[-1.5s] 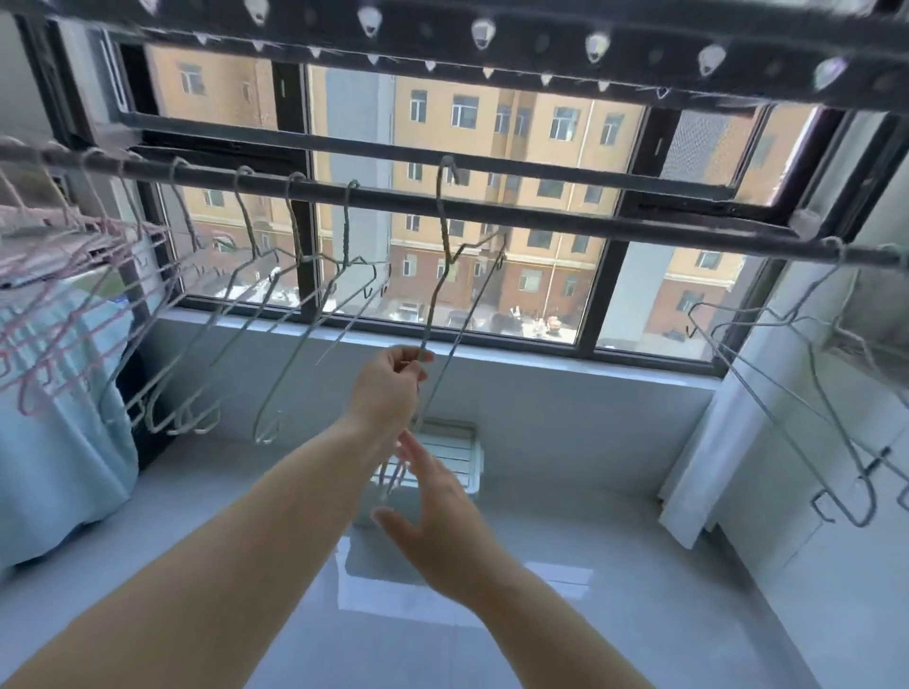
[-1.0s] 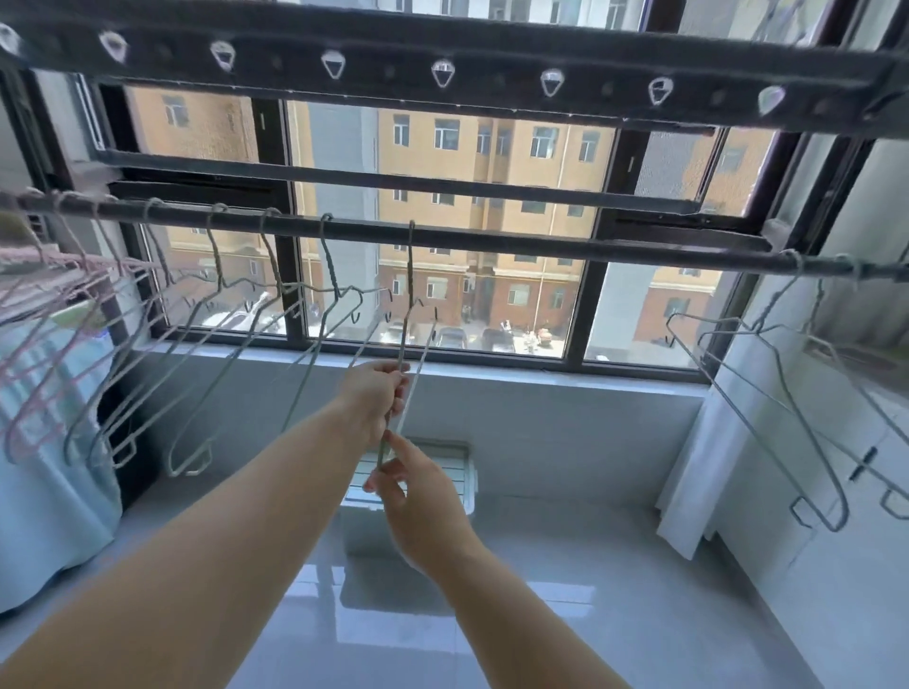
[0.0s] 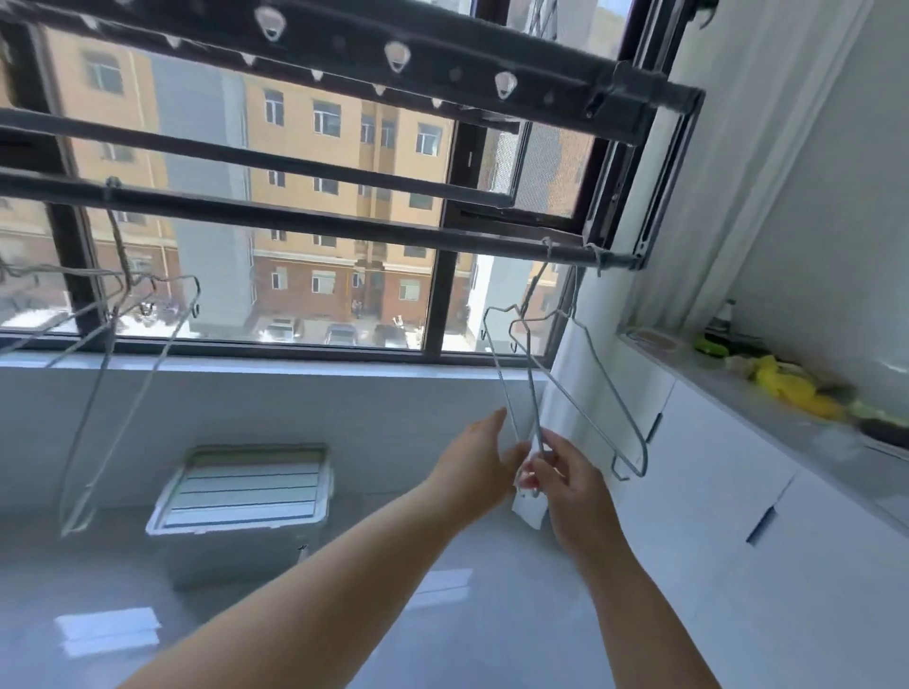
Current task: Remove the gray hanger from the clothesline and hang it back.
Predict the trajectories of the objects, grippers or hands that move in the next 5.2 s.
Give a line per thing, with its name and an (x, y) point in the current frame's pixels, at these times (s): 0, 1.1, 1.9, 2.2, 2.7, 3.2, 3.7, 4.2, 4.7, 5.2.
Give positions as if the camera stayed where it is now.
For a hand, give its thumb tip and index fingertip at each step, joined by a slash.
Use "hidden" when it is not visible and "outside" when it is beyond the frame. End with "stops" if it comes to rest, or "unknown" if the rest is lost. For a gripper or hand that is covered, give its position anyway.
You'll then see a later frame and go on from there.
gray wire hanger: (514, 376) (228, 354) (271, 379) (271, 379) (271, 379) (271, 379) (271, 379) (271, 379) (271, 379) (227, 354)
gray wire hanger: (589, 369) (589, 369) (585, 350) (538, 348) (491, 450) (482, 473) (586, 377) (584, 370) (569, 380) (569, 380)
left hand: (525, 438)/(502, 400) (237, 427)/(220, 398) (475, 469)/(458, 404) (457, 479)/(444, 418) (402, 460)/(394, 448) (468, 506)/(493, 505) (624, 433)/(607, 404) (556, 437)/(544, 411) (322, 368)/(313, 318) (240, 436)/(247, 419)
right hand: (534, 460)/(530, 431) (189, 486)/(201, 436) (638, 400)/(616, 409) (610, 353)/(580, 362) (665, 459)/(651, 473) (465, 603)/(471, 549) (659, 458)/(632, 469) (648, 416)/(619, 418) (432, 444)/(425, 421) (223, 455)/(203, 450)

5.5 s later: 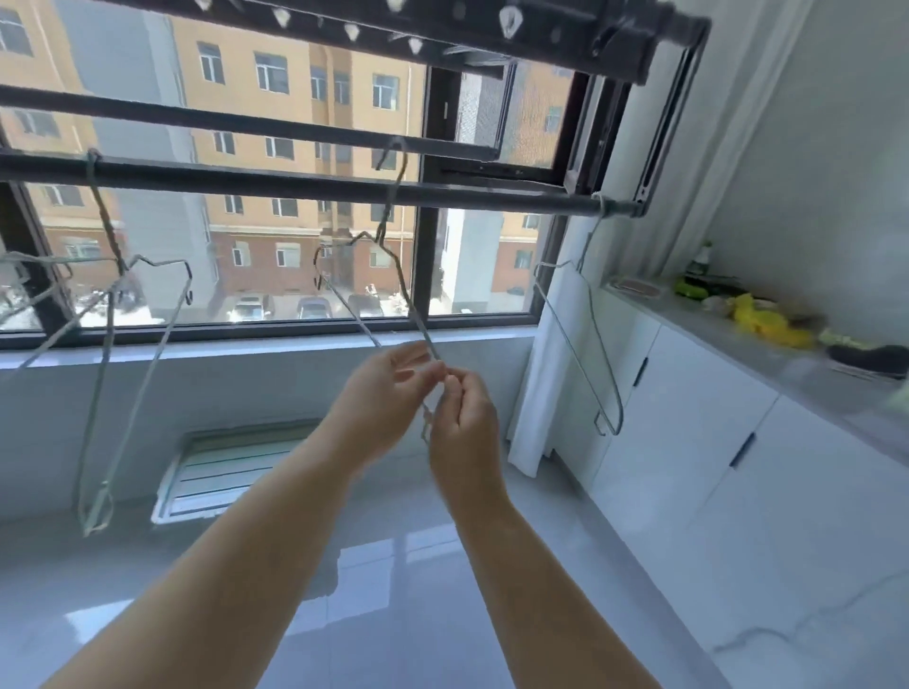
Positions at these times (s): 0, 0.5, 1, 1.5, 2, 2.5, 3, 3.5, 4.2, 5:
gray wire hanger: (125, 362) (125, 362) (125, 362) (125, 362) (146, 343) (445, 324) (495, 330) (478, 340) (455, 342) (439, 341)
gray wire hanger: (384, 305) (527, 323) (543, 335) (534, 333) (534, 333) (534, 333) (534, 333) (534, 333) (516, 327) (521, 326)
left hand: (445, 363)/(433, 340) (500, 386)/(484, 351) (472, 410)/(459, 365) (54, 411)/outside (121, 446)/(118, 432) (456, 395)/(454, 385) (524, 391)/(519, 384) (514, 404)/(511, 397) (487, 407)/(484, 399) (479, 411)/(474, 400)
right hand: (452, 375)/(430, 369) (598, 374)/(568, 368) (588, 393)/(578, 383) (206, 484)/(200, 450) (103, 489)/(61, 495) (442, 418)/(415, 424) (512, 411)/(488, 409) (515, 421)/(505, 396) (561, 383)/(552, 346) (565, 395)/(552, 352)

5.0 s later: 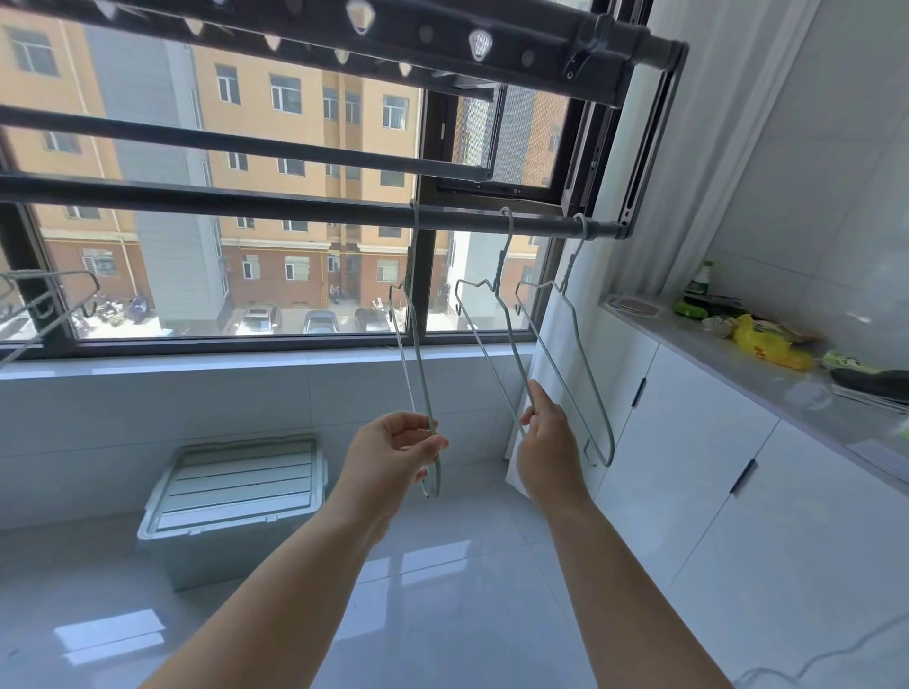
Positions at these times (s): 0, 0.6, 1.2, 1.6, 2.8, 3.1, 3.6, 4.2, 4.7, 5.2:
gray wire hanger: (43, 310) (43, 310) (43, 310) (43, 310) (314, 355) (321, 367) (314, 367) stops
gray wire hanger: outside outside outside outside outside outside outside outside outside (135, 366)
left hand: (445, 437)/(441, 426) (445, 438)/(443, 425) (221, 407)/(204, 383) outside (247, 502)/(248, 505) (230, 533)/(247, 507) outside outside outside (104, 544)/(100, 558)
right hand: (540, 421)/(529, 376) (529, 408)/(542, 377) (222, 464)/(208, 415) outside (243, 449)/(224, 430) (263, 459)/(251, 443) (27, 557)/outside outside outside (123, 468)/(119, 431)

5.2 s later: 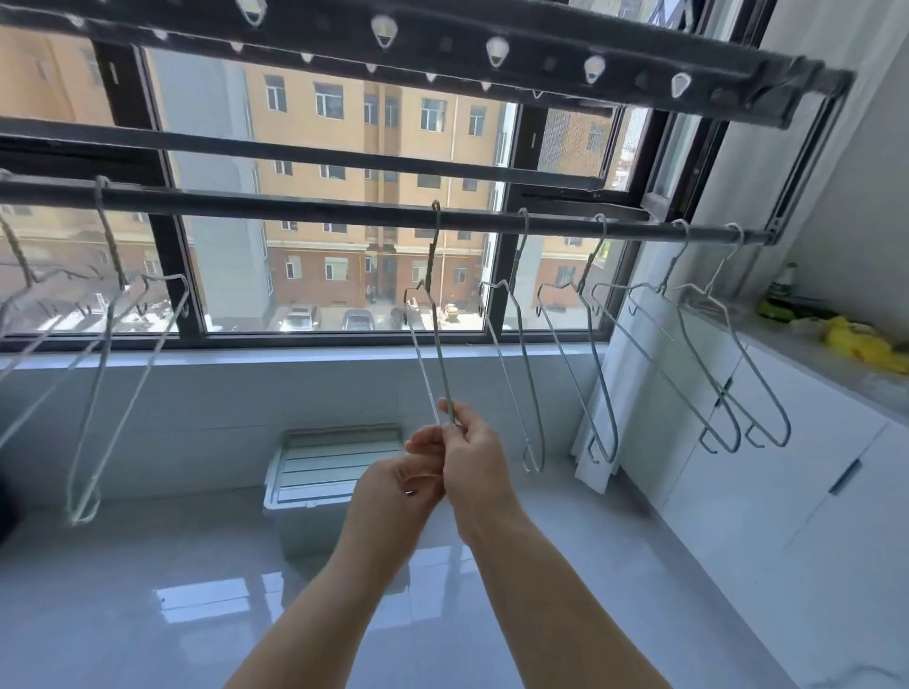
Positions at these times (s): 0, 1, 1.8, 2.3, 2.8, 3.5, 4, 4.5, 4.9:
gray wire hanger: (579, 355) (579, 355) (579, 355) (579, 355) (601, 343) (640, 346) (640, 346) (623, 349) (648, 346)
gray wire hanger: (675, 355) (675, 355) (675, 355) (675, 355) (675, 355) (671, 328) (670, 341) (686, 355) (686, 355)
gray wire hanger: (514, 355) (514, 355) (519, 342) (516, 343) (537, 352) (545, 343) (548, 344) stops
gray wire hanger: (430, 348) (465, 361) (457, 346) (466, 355) stops
left hand: (456, 474)/(477, 479) (484, 467)/(497, 469) (487, 420)/(466, 370) (561, 389)/(526, 351) (554, 396)/(540, 363) (615, 409)/(572, 368) (613, 413)/(584, 378) stops
right hand: (445, 423)/(429, 396) (487, 406)/(498, 371) (541, 389)/(528, 360) (587, 364)/(595, 329) (625, 372)/(607, 373) (689, 371)/(705, 353) (707, 373)/(693, 354) (618, 366)/(616, 347) (651, 364)/(638, 366)

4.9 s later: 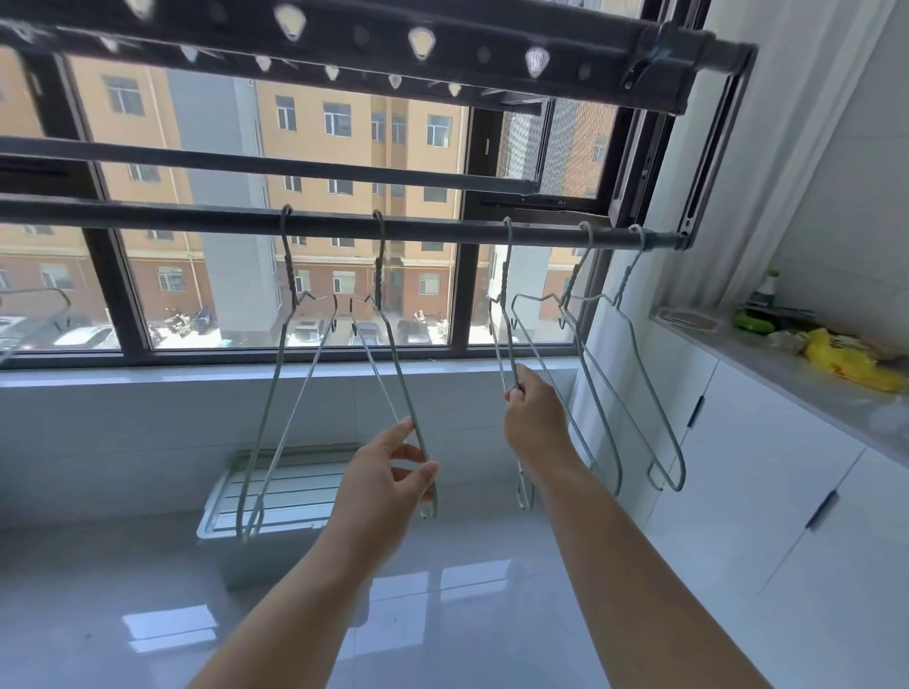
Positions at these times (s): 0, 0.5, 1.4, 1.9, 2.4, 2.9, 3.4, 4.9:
gray wire hanger: (511, 369) (490, 378) stops
gray wire hanger: (391, 376) (428, 363) (420, 354) (416, 384) stops
gray wire hanger: (288, 384) (288, 384) (288, 384) (288, 384) (281, 366) (321, 365) (300, 385) (300, 385)
gray wire hanger: outside outside outside outside outside outside outside (196, 355)
left hand: (435, 459)/(414, 411) (464, 465)/(471, 441) (433, 462)/(450, 442) (251, 413)/(232, 374) (265, 486)/(267, 452) (307, 479)/(298, 440) outside outside
right hand: (521, 391)/(504, 394) (432, 386)/(441, 348) (433, 390)/(407, 390) (287, 375)/(314, 332) (267, 409)/(243, 405) (304, 406)/(315, 375) (64, 470)/(80, 415) (113, 452)/(101, 432)

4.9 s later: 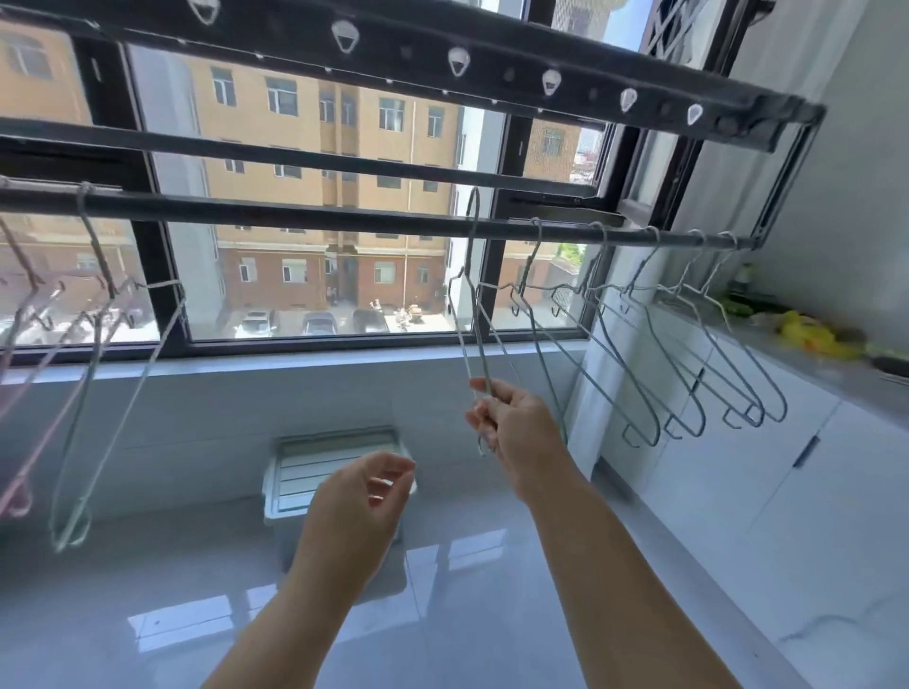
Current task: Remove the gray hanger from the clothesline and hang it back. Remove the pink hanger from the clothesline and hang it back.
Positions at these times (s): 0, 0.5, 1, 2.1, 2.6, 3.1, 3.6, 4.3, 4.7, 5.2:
gray wire hanger: (473, 334) (470, 364) (442, 360) stops
gray wire hanger: (111, 376) (111, 376) (111, 376) (343, 319) (390, 359) (374, 362) stops
pink wire hanger: (36, 369) (36, 369) (36, 369) (36, 369) (36, 369) (36, 369) (19, 348) (267, 337) (327, 352) (331, 365)
left hand: (413, 474)/(424, 474) (406, 487)/(416, 482) (56, 481)/outside (347, 467)/(344, 461) (423, 483)/(417, 479) (242, 466)/(232, 418) outside (217, 495)/(183, 439) (295, 496)/(265, 421) (300, 502)/(272, 433)
right hand: (482, 401)/(462, 389) (489, 427)/(475, 412) (225, 456)/(231, 412) (345, 420)/(326, 407) (411, 436)/(392, 422) (330, 433)/(351, 386) outside (220, 430)/(187, 412) (293, 435)/(277, 416) (302, 445)/(288, 429)

